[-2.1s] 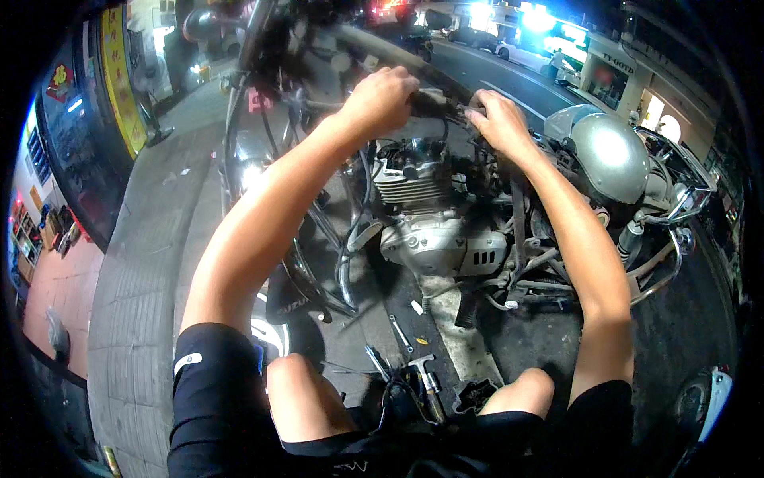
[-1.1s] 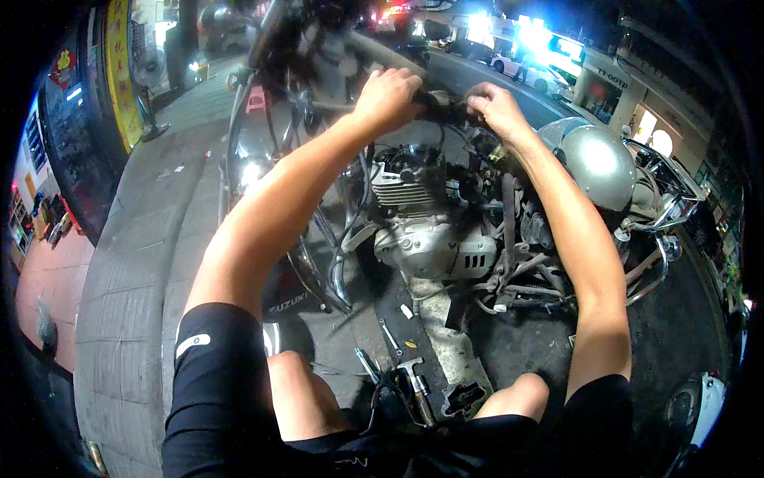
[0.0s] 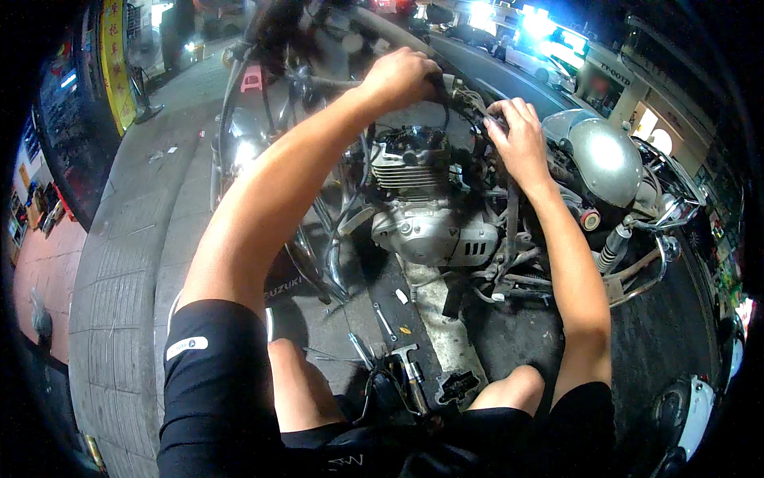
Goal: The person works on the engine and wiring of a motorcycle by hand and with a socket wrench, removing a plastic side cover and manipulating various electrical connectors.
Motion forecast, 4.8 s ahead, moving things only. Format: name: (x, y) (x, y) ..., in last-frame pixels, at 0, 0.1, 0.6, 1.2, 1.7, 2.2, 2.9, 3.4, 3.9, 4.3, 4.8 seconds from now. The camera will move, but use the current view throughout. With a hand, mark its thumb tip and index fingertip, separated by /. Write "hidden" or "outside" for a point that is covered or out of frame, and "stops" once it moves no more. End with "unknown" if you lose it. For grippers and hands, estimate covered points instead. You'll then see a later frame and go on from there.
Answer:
black wiring harness with pale plastic connectors: (463, 96) (464, 93) (458, 97) (463, 89) (465, 86) (474, 89) (462, 81) (458, 84) (453, 96) (456, 110) (458, 101)
left hand: (428, 86)/(433, 72) (428, 80)/(431, 69) (417, 75)/(423, 67) (424, 72)/(435, 61) (418, 75)/(425, 69) (438, 85)/(457, 67) (425, 77)/(429, 63) (435, 88)/(432, 70) (435, 83)/(434, 71) (448, 97)/(451, 84) (446, 96)/(452, 84)
right hand: (491, 121)/(495, 113) (493, 114)/(498, 108) (488, 125)/(493, 119) (483, 89)/(484, 91) (488, 82)/(490, 89) (491, 78)/(493, 73) (488, 93)/(492, 77) (482, 92)/(480, 91) (473, 116)/(476, 108) (468, 134)/(464, 126) (454, 99)/(460, 102)

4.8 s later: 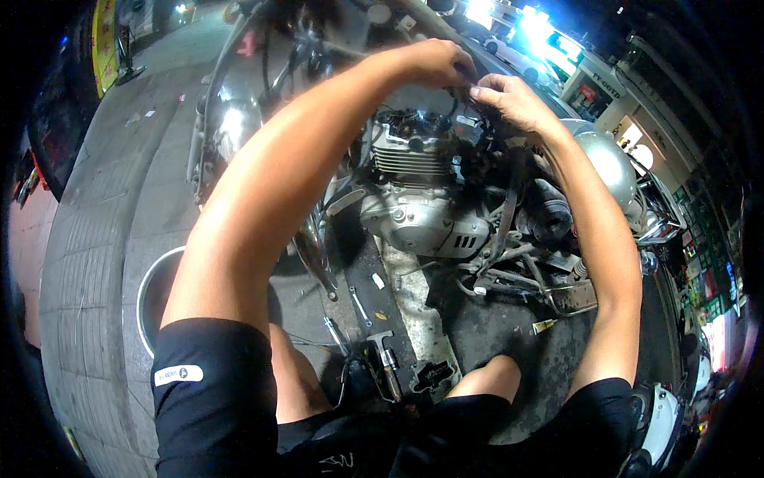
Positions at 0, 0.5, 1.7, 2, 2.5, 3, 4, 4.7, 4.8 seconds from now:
left hand: (463, 86)/(469, 74) (463, 85)/(465, 69) (457, 92)/(468, 76) (458, 90)/(465, 75) (464, 96)/(473, 79) (462, 93)/(468, 76) (454, 64)/(465, 51) (456, 80)/(464, 64) (456, 78)/(464, 64)
right hand: (472, 91)/(474, 94) (479, 92)/(491, 75) (475, 100)/(483, 83) (472, 102)/(485, 90) (475, 104)/(486, 87) (481, 116)/(492, 101) (478, 89)/(482, 81) (470, 84)/(478, 82) (479, 100)/(489, 99)

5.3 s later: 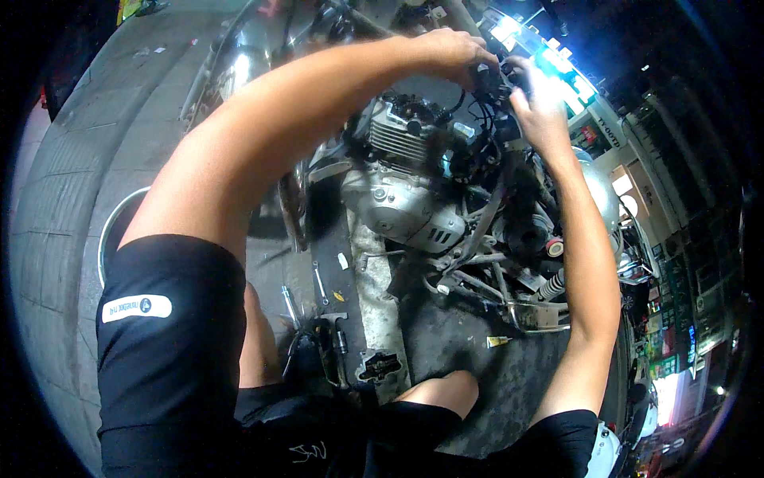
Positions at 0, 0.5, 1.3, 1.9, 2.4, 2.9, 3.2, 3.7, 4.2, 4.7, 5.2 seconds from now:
left hand: (465, 81)/(492, 68) (476, 79)/(492, 63) (476, 87)/(484, 73) (477, 93)/(485, 83) (468, 88)/(480, 72) (486, 74)/(490, 58) (481, 75)/(490, 65) (474, 78)/(486, 70) (475, 79)/(484, 72) (473, 87)/(484, 76) (476, 88)/(491, 77)
right hand: (516, 88)/(516, 62) (495, 96)/(500, 88) (491, 91)/(499, 85) (494, 101)/(497, 98) (554, 144)/(561, 128) (484, 95)/(495, 79) (487, 97)/(496, 86) (487, 91)/(500, 82) (484, 83)/(497, 90) (480, 86)/(490, 94) (485, 90)/(487, 92)

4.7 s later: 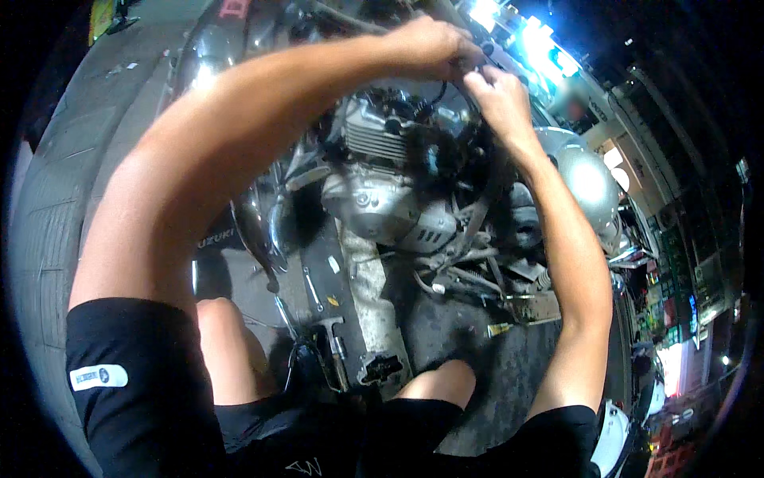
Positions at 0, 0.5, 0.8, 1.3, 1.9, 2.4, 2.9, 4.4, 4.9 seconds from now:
right hand: (464, 73)/(476, 80) (469, 77)/(472, 78) (471, 76)/(478, 80) (469, 79)/(478, 83) (477, 86)/(486, 73) stops

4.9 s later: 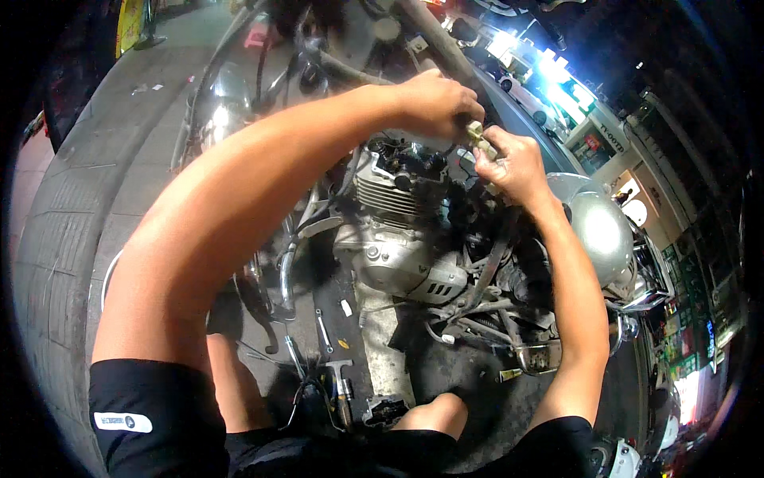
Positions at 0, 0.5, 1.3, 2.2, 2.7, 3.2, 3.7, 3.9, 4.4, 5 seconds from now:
black wiring harness with pale plastic connectors: (479, 136) (468, 125) (501, 193) (501, 193) (501, 193) (501, 193) (501, 193) (501, 193) (501, 193) (570, 148)
left hand: (458, 142)/(468, 123) (445, 126)/(465, 109) (454, 268)/(444, 249) (506, 188)/(498, 176) (470, 241)/(463, 236) (486, 247)/(475, 237) (483, 250)/(474, 232) (484, 253)/(482, 239) (474, 214)/(467, 199) (565, 158)/(539, 132)
right hand: (477, 153)/(484, 142) (627, 202)/(612, 195) (586, 204)/(581, 184) (507, 224)/(499, 218) (514, 225)/(513, 232) (509, 238)/(502, 231) (509, 230)/(510, 236) (498, 229)/(499, 230) (500, 235)/(505, 235) (493, 233)/(498, 232)

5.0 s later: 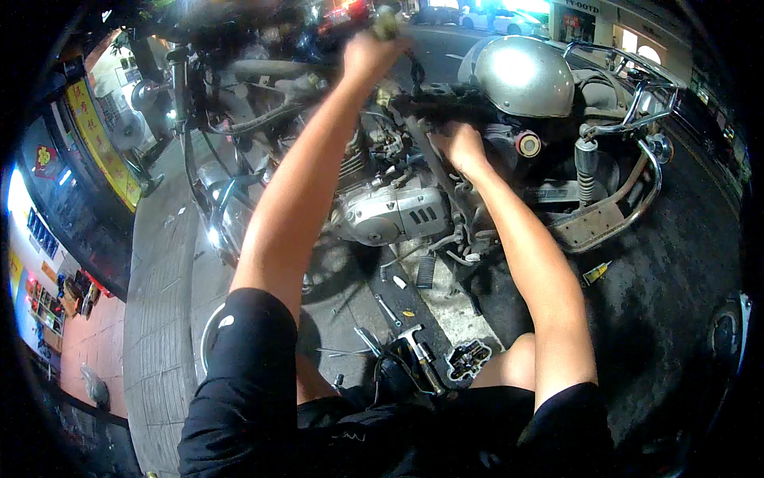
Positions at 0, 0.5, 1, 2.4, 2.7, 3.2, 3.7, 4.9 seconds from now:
black wiring harness with pale plastic connectors: (394, 36) (394, 53) (390, 43) (395, 40) (409, 87) (410, 61) (406, 74) (429, 93)
left hand: (412, 43)/(389, 45) (408, 61)/(397, 67) (374, 28)/(383, 25) (392, 29)/(400, 12) (400, 97)/(414, 70) (395, 69)/(399, 55) (405, 88)/(399, 66) (432, 84)/(425, 70)
right hand: (431, 137)/(442, 134) (451, 156)/(463, 148) (458, 173)/(463, 159) (451, 175)/(454, 160) (454, 179)/(460, 163) (461, 168)/(465, 155) (457, 181)/(461, 170) (461, 160)/(463, 149)

